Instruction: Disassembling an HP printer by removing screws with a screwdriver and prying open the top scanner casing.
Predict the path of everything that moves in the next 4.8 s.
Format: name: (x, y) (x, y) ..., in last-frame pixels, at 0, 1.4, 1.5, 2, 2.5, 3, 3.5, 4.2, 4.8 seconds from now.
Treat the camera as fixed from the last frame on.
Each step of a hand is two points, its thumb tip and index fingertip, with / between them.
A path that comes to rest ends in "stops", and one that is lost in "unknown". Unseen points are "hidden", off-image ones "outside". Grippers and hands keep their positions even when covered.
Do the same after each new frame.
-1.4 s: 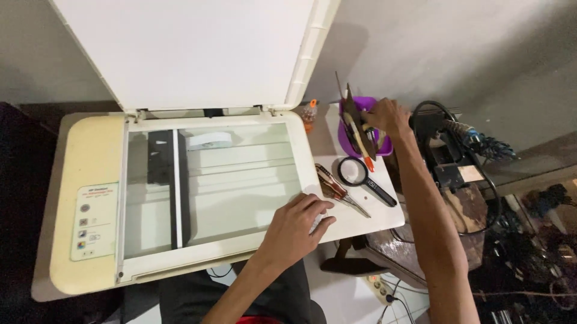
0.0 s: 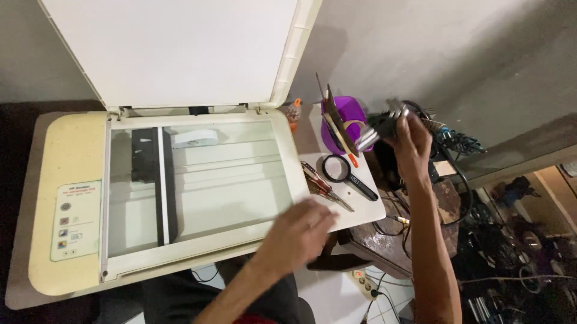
hex key set in green and black holder: (382, 128) (338, 209) (338, 208) (343, 207) (349, 213) (351, 209) (357, 210) (357, 217) (351, 214)
left hand: (335, 222)/(340, 217) (339, 225)/(336, 192) (339, 223)/(335, 193) (341, 216)/(347, 187) (359, 225)/(355, 203) (355, 215)/(352, 194) (350, 208)/(353, 205) (351, 207)/(351, 212) (346, 200)/(352, 202)
right hand: (403, 115)/(390, 114) (338, 213)/(342, 198) (341, 212)/(346, 195) (353, 199)/(352, 184) (355, 207)/(355, 190) (352, 206)/(354, 189) (357, 216)/(362, 198) (363, 208)/(359, 198) (353, 206)/(357, 200)

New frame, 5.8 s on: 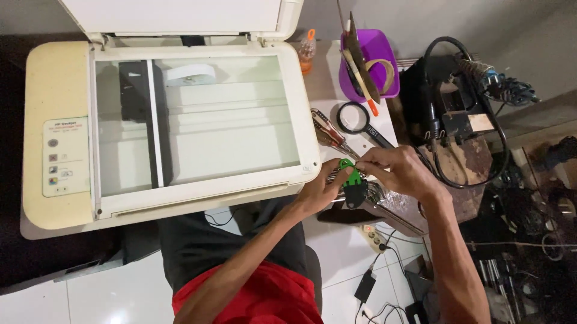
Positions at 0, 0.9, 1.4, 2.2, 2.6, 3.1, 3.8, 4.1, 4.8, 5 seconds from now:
hex key set in green and black holder: (352, 181) (352, 172) (355, 174) (336, 175) (342, 157) (339, 153) (330, 152) stops
small silver hex key: (356, 164) (360, 158) (362, 159) (410, 135) (415, 134) (348, 151) (316, 157) stops
left hand: (341, 168)/(343, 166) (337, 162)/(343, 154) (340, 164)/(348, 155) (334, 174)/(320, 166) (344, 151)/(329, 146) (340, 158)/(323, 125) (309, 159)/(310, 155) (313, 160)/(314, 158) stops
right hand: (362, 168)/(357, 166) (364, 160)/(361, 155) (367, 158)/(366, 158) (427, 129)/(431, 130) (431, 137)/(431, 138) (361, 150)/(365, 145) (322, 158)/(313, 154) (320, 160)/(313, 158) stops

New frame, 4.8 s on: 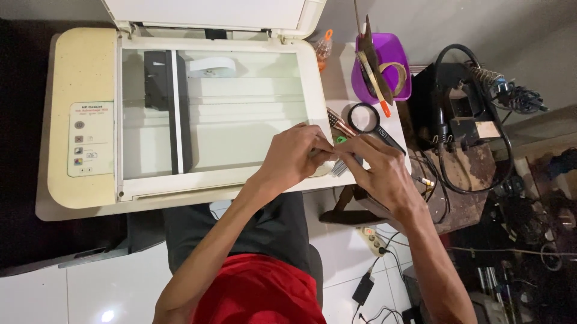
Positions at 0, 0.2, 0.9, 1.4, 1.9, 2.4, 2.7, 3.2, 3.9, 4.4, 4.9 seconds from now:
small silver hex key: (333, 149) (334, 150) (336, 155) (338, 148) (341, 149) (335, 155) (333, 155) (265, 162) (133, 176) (107, 187) (109, 195)
left hand: (328, 156)/(333, 154) (329, 157)/(332, 155) (332, 159)/(331, 158) (337, 153)/(339, 152) (311, 147)/(308, 148) (310, 158)/(310, 159) (329, 165)/(329, 159) (329, 172)/(332, 163) (64, 213)/(61, 199) (74, 210)/(67, 201) (161, 235)/(151, 244)
right hand: (342, 154)/(334, 154) (343, 153)/(335, 157) (344, 154)/(338, 149) (344, 148)/(342, 137) (347, 153)/(343, 152) (345, 163)/(336, 156) (344, 170)/(335, 159) (343, 164)/(338, 163) (145, 171)/(135, 164) (122, 184)/(105, 179) (119, 191)/(111, 190)

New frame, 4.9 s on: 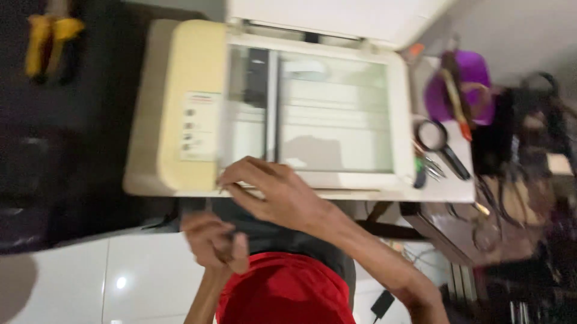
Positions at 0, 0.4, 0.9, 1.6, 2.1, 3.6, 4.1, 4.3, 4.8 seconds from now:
hex key set in green and black holder: (422, 171) (422, 171) (435, 177) (415, 174) (419, 175) (424, 174) stops
small silver hex key: (221, 188) (449, 163) (449, 156) (430, 158) (431, 159) (431, 160) hidden hidden hidden
small silver hex key: hidden hidden hidden hidden hidden hidden (430, 157) (434, 160) (450, 158)
left hand: (244, 229)/(234, 236) (373, 228)/(379, 219) (447, 179)/(412, 149) (415, 164)/(405, 153) (414, 166)/(403, 156) (419, 166)/(416, 158) (425, 165)/(417, 154) stops
right hand: (228, 186)/(225, 185) (451, 159)/(453, 156) (459, 153)/(461, 151) (441, 151)/(443, 150) (437, 156)/(440, 154) (432, 167)/(429, 159) (431, 157)/(431, 154) (436, 156)/(435, 153) (455, 155)/(458, 151)

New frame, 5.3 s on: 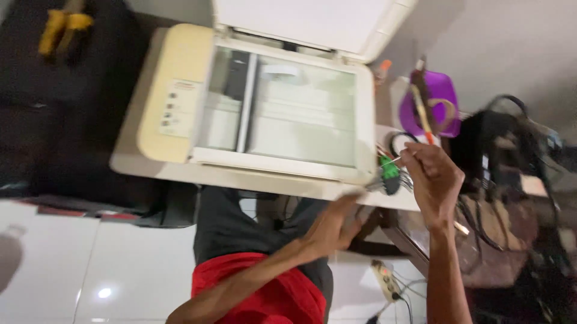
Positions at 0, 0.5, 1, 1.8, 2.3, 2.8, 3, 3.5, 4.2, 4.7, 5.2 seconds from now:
small silver hex key: (398, 158) (204, 150) (178, 156) (176, 155) (174, 152) (178, 149) (176, 146) (180, 150) (182, 144) (181, 149) (184, 151)
left hand: (365, 216)/(364, 192) (187, 152)/(190, 148) (190, 150)/(189, 144) (187, 153)/(189, 149) (186, 154)/(186, 151) (184, 153)/(183, 150) (177, 152)/(176, 154) (181, 153)/(180, 153) stops
right hand: (403, 155)/(407, 149) (216, 145)/(208, 144) (182, 146)/(174, 145) (177, 152)/(165, 152) (181, 151)/(164, 155) (174, 156)/(189, 150) (172, 151)/(188, 151) (182, 149)/(198, 162) (210, 153)/(211, 157) (183, 147)/(204, 164) (195, 149)/(204, 153)

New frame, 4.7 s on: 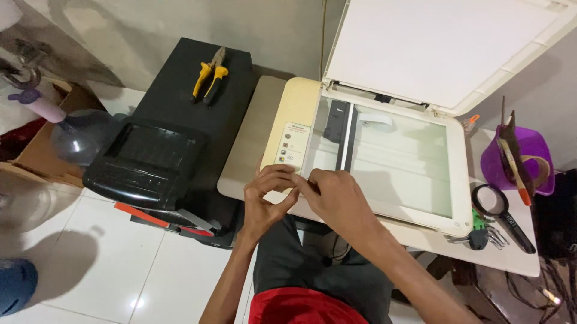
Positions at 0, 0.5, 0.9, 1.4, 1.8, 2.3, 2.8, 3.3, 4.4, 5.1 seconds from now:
right hand: (299, 179)/(313, 196) (305, 182)/(310, 185) (308, 182)/(302, 190) (299, 181)/(296, 167) (309, 178)/(302, 173) (297, 174)/(303, 177) (297, 181)/(306, 182) (307, 186)/(301, 189) (309, 183)/(312, 177) (303, 188)/(298, 179)

